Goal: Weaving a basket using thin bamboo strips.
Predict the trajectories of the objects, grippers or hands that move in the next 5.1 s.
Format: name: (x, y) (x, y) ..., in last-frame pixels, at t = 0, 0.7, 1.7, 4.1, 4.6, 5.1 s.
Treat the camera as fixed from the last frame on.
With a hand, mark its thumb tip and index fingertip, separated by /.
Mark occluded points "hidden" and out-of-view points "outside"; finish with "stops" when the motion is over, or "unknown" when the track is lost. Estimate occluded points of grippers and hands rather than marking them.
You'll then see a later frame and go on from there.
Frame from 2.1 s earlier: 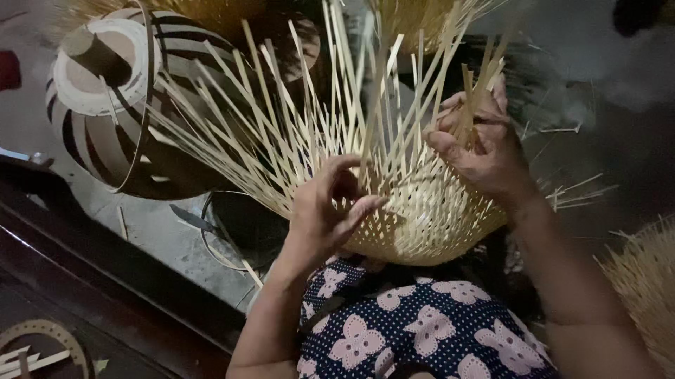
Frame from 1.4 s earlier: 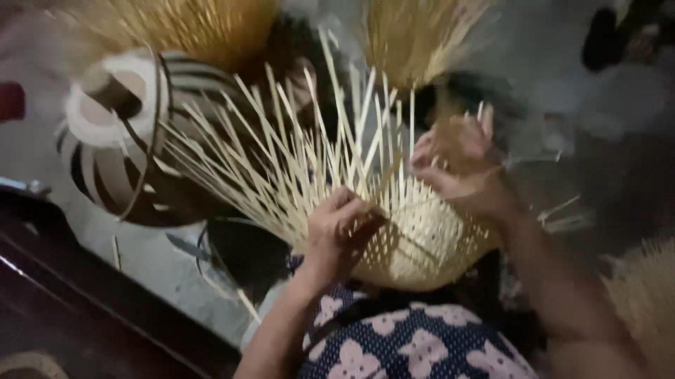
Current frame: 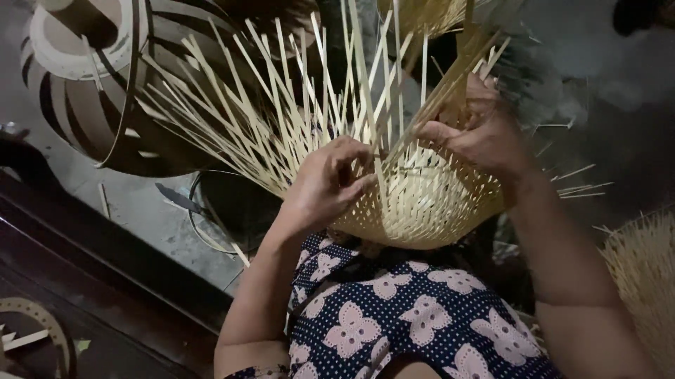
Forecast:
partly woven bamboo basket: (395, 184) (394, 188) (384, 196) (455, 216) (448, 212) (439, 207)
left hand: (375, 177)/(373, 168) (378, 179)/(378, 174) (364, 202)/(376, 189) unknown
right hand: (416, 130)/(425, 120) (417, 127)/(427, 117) (374, 173)/(386, 151) (444, 185)/(452, 127) (450, 179)/(442, 135) (466, 165)/(488, 129)

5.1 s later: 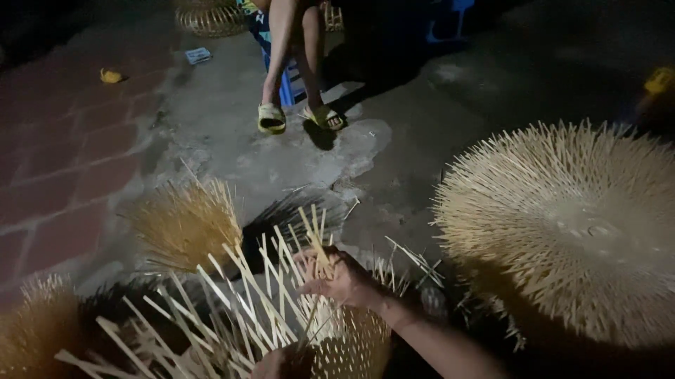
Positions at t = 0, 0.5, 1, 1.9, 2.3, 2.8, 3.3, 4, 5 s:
partly woven bamboo basket: (316, 337) (310, 325) (313, 327) (301, 317) (293, 317) (290, 324) (295, 325) (296, 322) (300, 319)
right hand: (304, 294)/(296, 260) (313, 280)/(311, 252) (315, 280)/(320, 260) (310, 274)/(315, 255) (309, 285)/(315, 266) (320, 276)/(306, 251) (320, 281)/(307, 255) (306, 283)/(311, 270) (300, 297)/(293, 282)

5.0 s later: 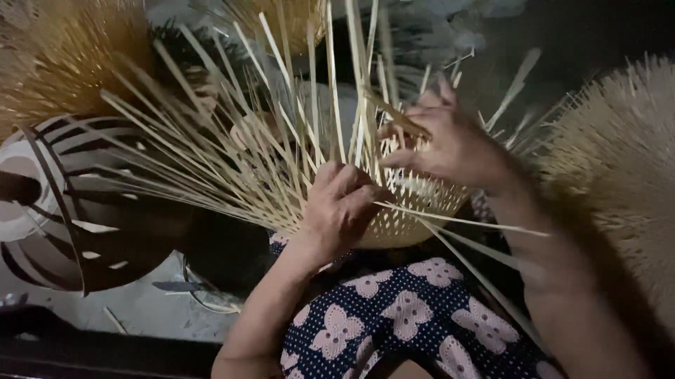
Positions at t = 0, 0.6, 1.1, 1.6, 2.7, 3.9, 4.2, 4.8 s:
left hand: (384, 206)/(384, 199) (384, 195)/(369, 182) (384, 185)/(395, 176) (391, 193)/(389, 175) (383, 196)/(381, 187) (383, 188)/(375, 181) (380, 190)/(369, 185) (384, 196)/(376, 191)
right hand: (386, 166)/(384, 147) (419, 166)/(419, 130) (415, 122)/(448, 78) (421, 139)/(434, 127) (413, 166)/(408, 159) (412, 161)/(409, 119) (406, 176)/(402, 155) (418, 119)/(450, 102)

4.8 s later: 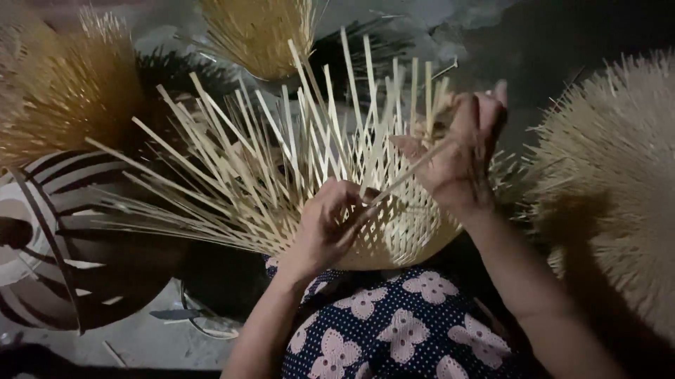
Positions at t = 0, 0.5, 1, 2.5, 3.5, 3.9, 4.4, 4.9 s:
partly woven bamboo basket: (380, 208) (375, 209) (371, 208) (369, 208) (362, 205) (363, 208) (375, 200) (370, 207)
left hand: (374, 210)/(365, 206) (383, 211)/(381, 207) (371, 192)/(362, 191) (372, 196)/(366, 190) (345, 194)/(337, 165) (348, 194)/(330, 164) (343, 194)/(336, 149) (350, 202)/(337, 166)
right hand: (402, 134)/(432, 117) (381, 176)/(395, 153) (398, 183)/(404, 161) (384, 175)/(394, 161) (383, 156)/(403, 148) (380, 160)/(401, 152) (371, 162)/(381, 147) (383, 163)/(401, 153)

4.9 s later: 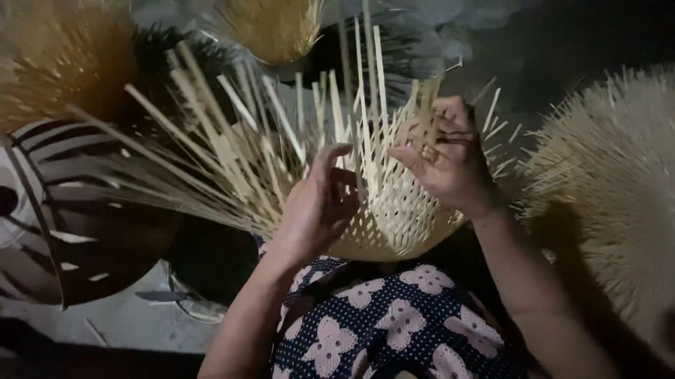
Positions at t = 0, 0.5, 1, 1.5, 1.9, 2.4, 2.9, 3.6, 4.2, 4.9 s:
left hand: (354, 194)/(343, 157) (378, 200)/(369, 199) (382, 204)/(389, 200) (378, 190)/(375, 190) (332, 189)/(331, 169) (348, 174)/(351, 148) (373, 183)/(372, 186) (390, 199)/(394, 191) (377, 182)/(373, 179) (345, 181)/(338, 151)
right hand: (390, 157)/(408, 147) (399, 157)/(395, 113) (371, 178)/(376, 123) (389, 161)/(408, 149) (401, 144)/(419, 123) (391, 155)/(408, 143) (408, 146)/(410, 98) (380, 172)/(393, 105) (391, 154)/(401, 143) (431, 142)/(438, 104)

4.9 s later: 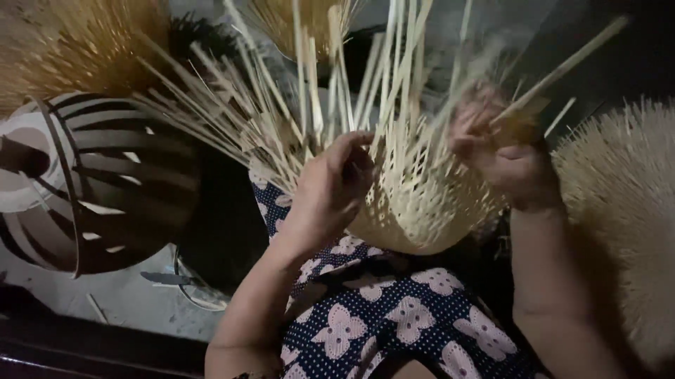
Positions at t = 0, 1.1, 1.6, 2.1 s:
partly woven bamboo basket: (403, 187) (410, 193) (412, 197) (417, 197)
left hand: (372, 171)/(368, 140) (383, 180)/(376, 175) (393, 177)/(386, 161) (408, 182)/(405, 177)
right hand: (458, 141)/(469, 104) (448, 128)/(457, 121) (436, 140)/(446, 122) (441, 135)/(436, 109)

